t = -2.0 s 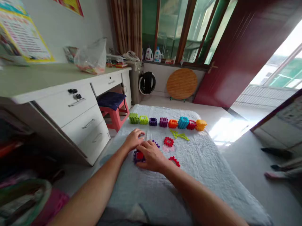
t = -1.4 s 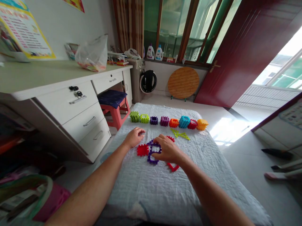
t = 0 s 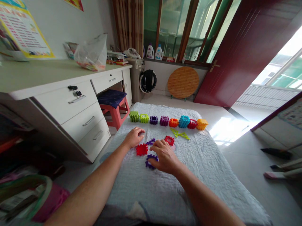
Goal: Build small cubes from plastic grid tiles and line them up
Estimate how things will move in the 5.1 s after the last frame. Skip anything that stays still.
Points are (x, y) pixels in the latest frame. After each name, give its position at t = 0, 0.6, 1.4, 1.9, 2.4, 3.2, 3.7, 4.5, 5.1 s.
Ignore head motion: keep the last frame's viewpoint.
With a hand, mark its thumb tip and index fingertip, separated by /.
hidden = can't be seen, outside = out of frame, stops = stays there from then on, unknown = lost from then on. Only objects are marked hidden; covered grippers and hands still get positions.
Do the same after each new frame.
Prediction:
purple square tiles: (151, 161) (165, 149) (163, 134) (153, 117) (153, 118) hidden hidden hidden hidden
solid red square tile: (142, 149) (142, 149) (142, 149) (142, 149) (142, 149) (153, 153) (160, 153) (169, 140) (169, 140)
right hand: (149, 161)/(150, 153) (164, 152)/(163, 143) (162, 139)/(161, 131) (152, 120)/(153, 115) (152, 124)/(151, 117) (156, 148)/(150, 144) (159, 162)/(162, 149) (168, 144)/(171, 138) (168, 145)/(171, 139)

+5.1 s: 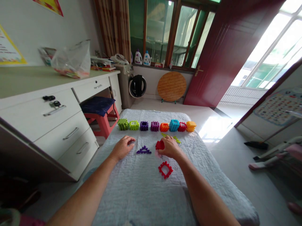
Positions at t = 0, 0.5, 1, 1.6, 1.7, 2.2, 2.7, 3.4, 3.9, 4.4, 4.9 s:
solid red square tile: (160, 146) (160, 145) (186, 122) (183, 123) hidden hidden hidden hidden hidden hidden hidden
red window tile: hidden (160, 147) (186, 123) (183, 124) hidden hidden hidden hidden hidden hidden hidden
red open frame tile: (165, 169) (165, 169) (165, 169) (165, 169) (165, 169) (163, 168) (164, 152) (173, 149) (183, 121) (183, 122) hidden
right hand: (159, 151)/(162, 144) (160, 152)/(162, 143) (187, 127)/(185, 120) (185, 127)/(181, 121) (185, 126)/(182, 118) (161, 180)/(165, 162) (166, 159)/(164, 149) (175, 154)/(171, 146) (185, 124)/(182, 119) (183, 123)/(181, 119) (177, 143)/(173, 139)

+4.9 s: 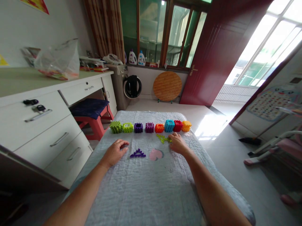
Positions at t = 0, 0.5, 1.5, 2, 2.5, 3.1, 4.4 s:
lime green triangle tile: (168, 140) (167, 138) (166, 140) (167, 149) (166, 149) (168, 143) (160, 146)
lime green triangle tile: (161, 138) (161, 138) (161, 138) (161, 138) (161, 138) (161, 138) (158, 146)
right hand: (173, 144)/(169, 140) (170, 141)/(167, 138) (169, 141)/(167, 141) (169, 146)/(167, 141) (168, 149)/(167, 146) (169, 144)/(168, 140) (163, 152)/(164, 151)

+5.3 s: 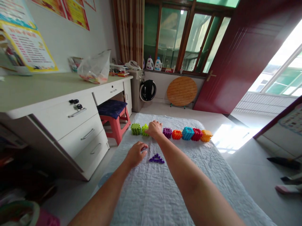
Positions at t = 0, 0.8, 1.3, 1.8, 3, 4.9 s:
purple triangle tile: (157, 159) (157, 156) (159, 155) (158, 130) hidden hidden
left hand: (145, 152)/(148, 149) (146, 151)/(149, 149) (146, 152)/(149, 148) (146, 152)/(148, 149) (153, 153)/(152, 145) (152, 152)/(151, 145)
right hand: (146, 130)/(150, 128) (162, 158)/(162, 156) (160, 162)/(163, 155) (159, 135)/(161, 134) (184, 149)/(186, 147) unknown

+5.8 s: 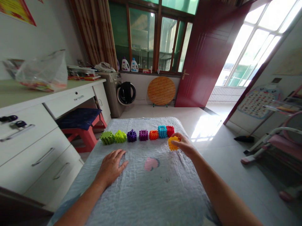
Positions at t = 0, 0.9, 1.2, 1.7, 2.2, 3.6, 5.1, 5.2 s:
stack of yellow tiles: (174, 143) (156, 144) stops
stack of red tiles: (170, 131) (170, 130) (169, 132) (170, 138) (166, 145) (165, 163) stops
stack of olive green tiles: (108, 137) (108, 137) (108, 137) (108, 137) (110, 142) (131, 159) (141, 151) (142, 150)
left hand: (127, 160)/(126, 152) (125, 160)/(126, 154) (114, 146)/(110, 136) (112, 143)/(108, 131) (113, 148)/(111, 135) (136, 176)/(137, 150) (150, 166)/(148, 148) (151, 166)/(149, 148)
right hand: (172, 141)/(172, 137) (169, 136)/(170, 125) (169, 136)/(169, 130) (171, 143)/(172, 135) (165, 141)/(171, 136) (165, 146)/(163, 142) (171, 145)/(171, 140) (172, 145)/(172, 140)

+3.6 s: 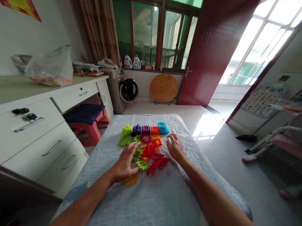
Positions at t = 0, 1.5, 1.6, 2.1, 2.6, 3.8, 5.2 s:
stack of olive green tiles: (134, 151) (144, 144) stops
stack of lime green tiles: (126, 131) (126, 131) (126, 131) (126, 131) (126, 131) (137, 124) (139, 137)
stack of light blue tiles: (163, 128) (163, 128) (163, 128) (163, 128) (163, 128) (169, 121) (151, 147)
left hand: (139, 167)/(140, 143) (152, 159)/(151, 142) (153, 159)/(152, 142) (154, 156)/(153, 140) (154, 159)/(153, 140) (136, 130)/(137, 119) (135, 148)/(135, 138)
right hand: (167, 141)/(165, 137) (173, 140)/(173, 136) (174, 140)/(174, 136) (174, 138)/(174, 134) (174, 138)/(174, 134) (168, 127)/(171, 117) (157, 135)/(156, 134)

